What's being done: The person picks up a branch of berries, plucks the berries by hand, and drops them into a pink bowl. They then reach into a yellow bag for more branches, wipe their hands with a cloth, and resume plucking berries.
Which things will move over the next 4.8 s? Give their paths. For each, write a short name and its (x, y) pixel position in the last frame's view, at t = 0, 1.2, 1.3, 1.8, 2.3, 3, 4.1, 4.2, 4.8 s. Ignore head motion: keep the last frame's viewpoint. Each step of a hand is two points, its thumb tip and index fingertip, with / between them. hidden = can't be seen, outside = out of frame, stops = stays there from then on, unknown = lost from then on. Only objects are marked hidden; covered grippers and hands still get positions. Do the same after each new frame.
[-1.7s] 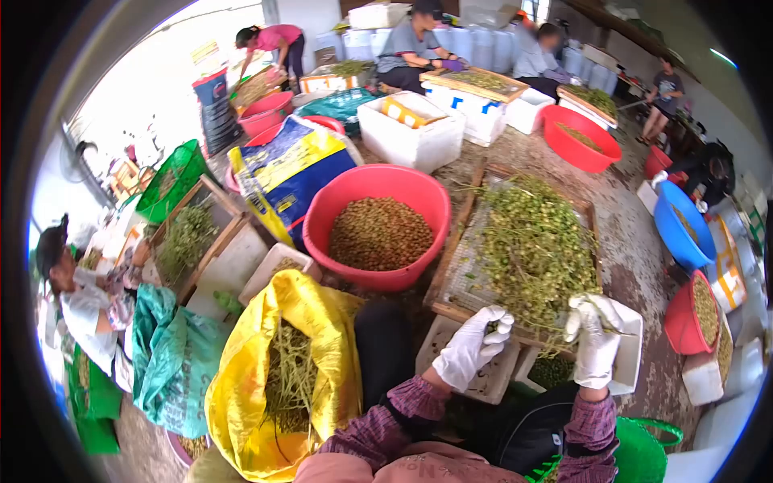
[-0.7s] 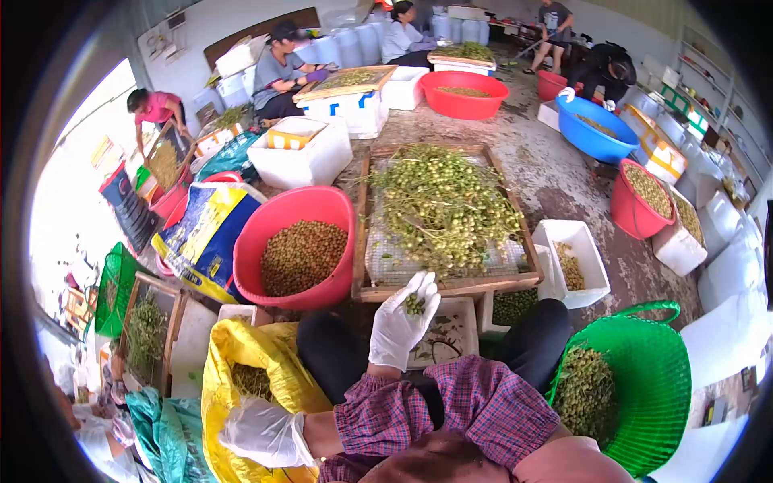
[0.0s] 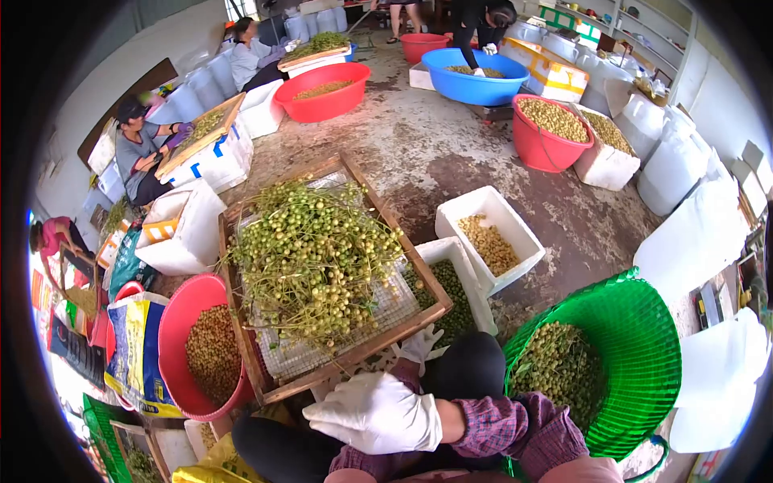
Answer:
yellow woven sack: (220, 465) (220, 465) (220, 465) outside outside outside outside stops
small berry sprig: hidden hidden hidden hidden hidden hidden (282, 318) (275, 312) (248, 261)
left hand: (431, 332)/(431, 325) (351, 353)/(358, 349) (323, 365)/(330, 365) outside outside outside (291, 338)/(273, 320) (289, 327)/(276, 312) (225, 313)/(215, 291)
right hand: (324, 427)/(312, 411) (405, 300)/(410, 304) (405, 301)/(409, 305) (415, 284)/(418, 283) (416, 265)/(417, 264) (466, 194)/(464, 192) (282, 339)/(279, 319) (274, 322)/(279, 311) (260, 253)/(259, 249)

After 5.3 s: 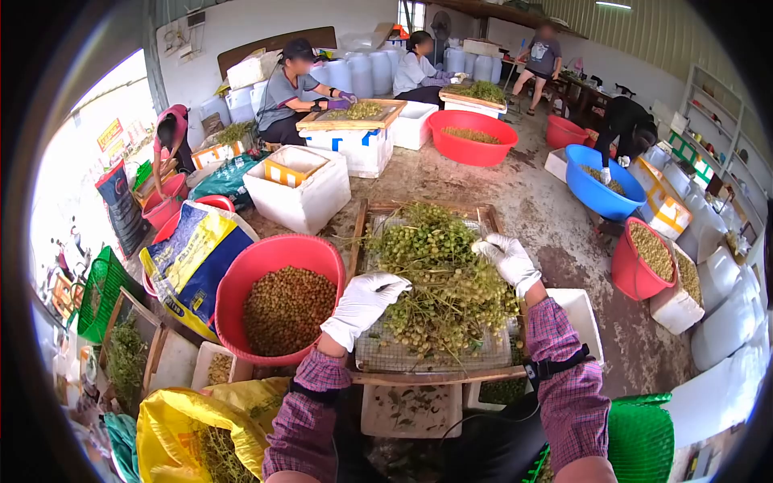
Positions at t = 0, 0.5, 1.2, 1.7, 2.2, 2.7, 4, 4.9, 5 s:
small berry sprig: (444, 268) (405, 280) (432, 308) (386, 347) hidden hidden hidden hidden hidden
long berry branch: hidden hidden hidden hidden (476, 264) (490, 254) (464, 279) (478, 284) (482, 282)
left hand: (404, 287)/(408, 286) (384, 268)/(387, 262) (390, 300)/(404, 299) (305, 275)/(298, 268) (450, 312)/(444, 274) (429, 299)/(421, 290) (422, 325)/(423, 312) (389, 312)/(397, 309) (385, 313)/(392, 312)
right hand: (478, 249)/(474, 246) (408, 293)/(417, 279) (461, 285)/(452, 285) (408, 351)/(407, 344) (470, 259)/(458, 255) (484, 251)/(477, 246) (450, 281)/(450, 289) (461, 289)/(456, 290) (469, 283)/(462, 282)

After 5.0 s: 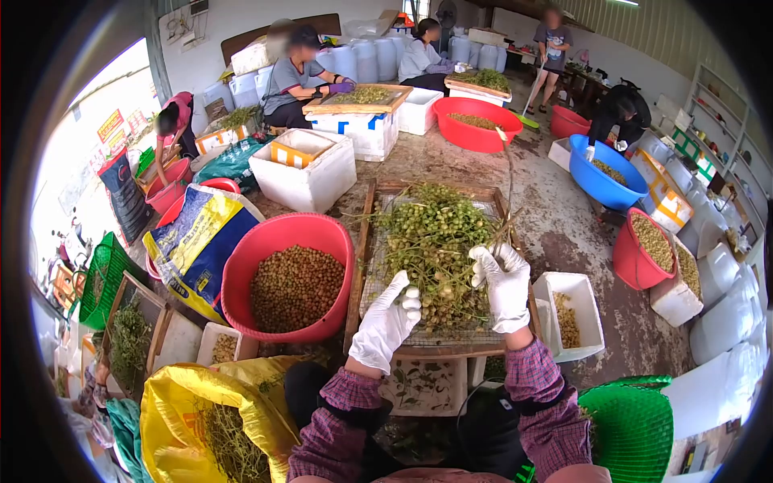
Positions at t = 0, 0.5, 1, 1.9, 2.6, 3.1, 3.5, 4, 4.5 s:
long berry branch: (493, 251) (500, 248) (544, 250) (542, 261) (454, 267) (439, 266) (430, 270) stops
left hand: (399, 281)/(405, 280) (447, 299)/(443, 292) (444, 340)/(454, 340) (486, 365)/(486, 366) (428, 315)/(434, 307) (406, 301)/(415, 295) (400, 285)/(413, 284) (399, 295)/(404, 289) (385, 300)/(407, 292)
right hand: (480, 251)/(474, 251) (493, 243)/(484, 248) (574, 234)/(555, 233) (552, 258)/(539, 258) (451, 266)/(441, 272) (434, 254)/(426, 263) (429, 254)/(422, 264) (411, 276)/(409, 273) (423, 270)/(418, 266)

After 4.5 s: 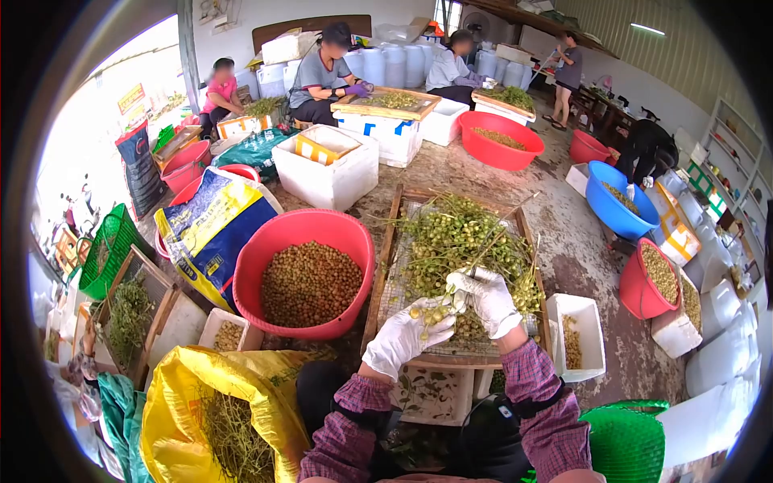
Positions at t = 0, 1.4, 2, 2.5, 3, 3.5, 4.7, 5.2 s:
long berry branch: (459, 280) (469, 291) (495, 282) (488, 294) (484, 292) (469, 287) (567, 264) (538, 274)
handful of yellowish berries: hidden hidden hidden (426, 329) (441, 330) (419, 310) hidden hidden
left hand: (418, 305)/(439, 299) (422, 295)/(424, 301) (432, 305)/(442, 316) (431, 314)/(438, 320) (459, 324)/(460, 328) (406, 293)/(430, 285) (324, 219)/(310, 223) (290, 242)/(289, 232)
right hand: (457, 279)/(452, 275) (457, 290)/(458, 291) (495, 277)/(490, 280) (487, 285)/(483, 288) (473, 284)/(474, 297) (466, 301)/(457, 299) (559, 269)/(557, 264) (526, 272)/(535, 266)

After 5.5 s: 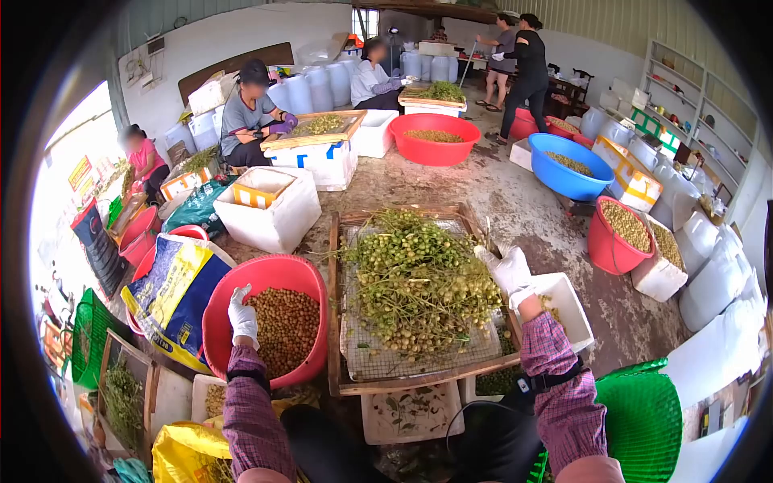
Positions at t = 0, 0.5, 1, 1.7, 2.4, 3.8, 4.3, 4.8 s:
long berry branch: (495, 251) (449, 239) hidden hidden hidden hidden hidden hidden
forked berry branch: hidden hidden (437, 292) (441, 289) (436, 289) (441, 303) (445, 299) (452, 304)
left hand: (250, 308)/(251, 282) (418, 294)/(407, 263) (388, 294)/(391, 285) (405, 309)/(412, 307) (425, 307)/(426, 289) (414, 305)/(420, 303) (401, 291)/(409, 295) (422, 307)/(430, 310)
right hand: (476, 251)/(483, 249) (431, 249)/(433, 253) (434, 286)/(443, 295) (464, 276)/(459, 272) (432, 295)/(436, 287) (444, 292)/(440, 290) (448, 289)/(445, 289) (461, 280)/(459, 282)

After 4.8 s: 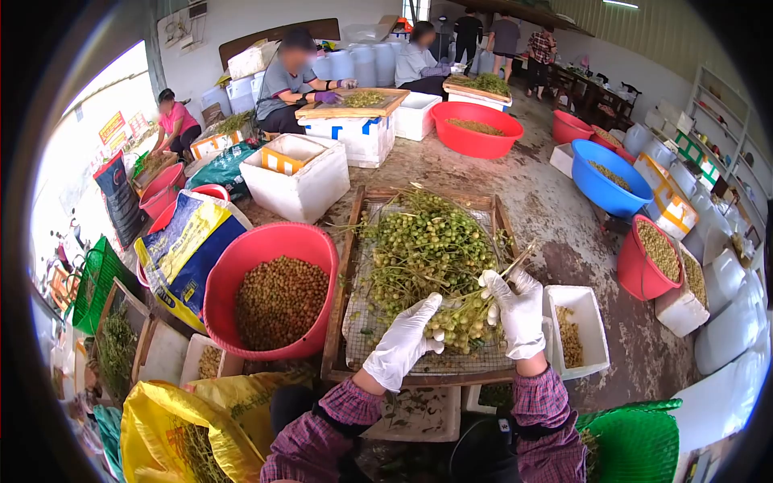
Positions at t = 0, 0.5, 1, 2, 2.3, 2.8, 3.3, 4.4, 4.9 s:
forked berry branch: (473, 302) (477, 299) (480, 302) (433, 293) hidden hidden hidden hidden hidden
handful of yellow-green berries: hidden hidden hidden (430, 342) (390, 370) (382, 415) (377, 439) (410, 434) (403, 435)
left hand: (437, 300)/(446, 304) (441, 306)/(451, 303) (449, 308)/(454, 313) (432, 303)/(443, 338) (382, 336)/(408, 358) (365, 389)/(394, 395) (397, 439)/(398, 443) (416, 423)/(426, 414) (401, 416)/(407, 413)
right hand: (488, 276)/(485, 278) (491, 271)/(486, 276) (481, 275)/(480, 275) (435, 315)/(447, 280) (438, 297)/(451, 257) (395, 411)/(393, 406) (403, 443)/(396, 437) (530, 344)/(533, 335) (421, 426)/(421, 424)

